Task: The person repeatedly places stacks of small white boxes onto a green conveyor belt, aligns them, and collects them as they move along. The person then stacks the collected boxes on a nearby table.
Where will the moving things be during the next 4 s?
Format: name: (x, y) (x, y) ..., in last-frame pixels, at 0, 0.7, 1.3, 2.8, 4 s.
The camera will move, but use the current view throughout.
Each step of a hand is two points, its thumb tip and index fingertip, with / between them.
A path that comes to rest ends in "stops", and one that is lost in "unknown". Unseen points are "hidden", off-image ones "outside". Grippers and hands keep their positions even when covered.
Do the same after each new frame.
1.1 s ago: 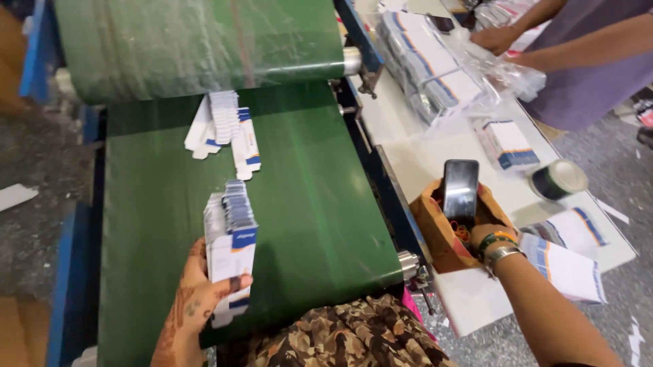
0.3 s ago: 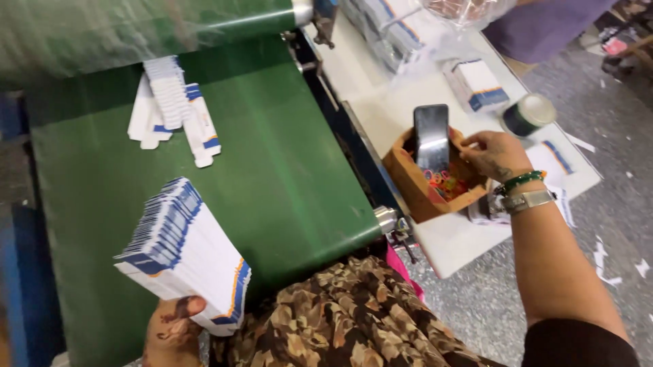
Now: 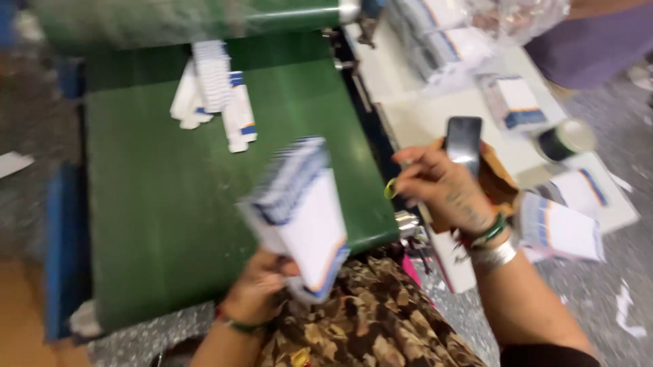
stack of flat white-and-blue cartons: (301, 219) (281, 237) (260, 186) (280, 217) (509, 162)
yellow-green rubber band: (391, 189) (338, 206) (290, 246) hidden hidden
flat white carton: (185, 94) (185, 94) (185, 94) (185, 94) (194, 182)
left hand: (279, 282)/(296, 245) (290, 294)/(272, 226) (281, 211)/(256, 177) (291, 245)/(250, 187) (205, 212)/(202, 201)
right hand: (404, 187)/(398, 159) (379, 185)/(374, 183) (324, 312)/(281, 269) (293, 238)/(273, 185) (436, 118)/(444, 100)

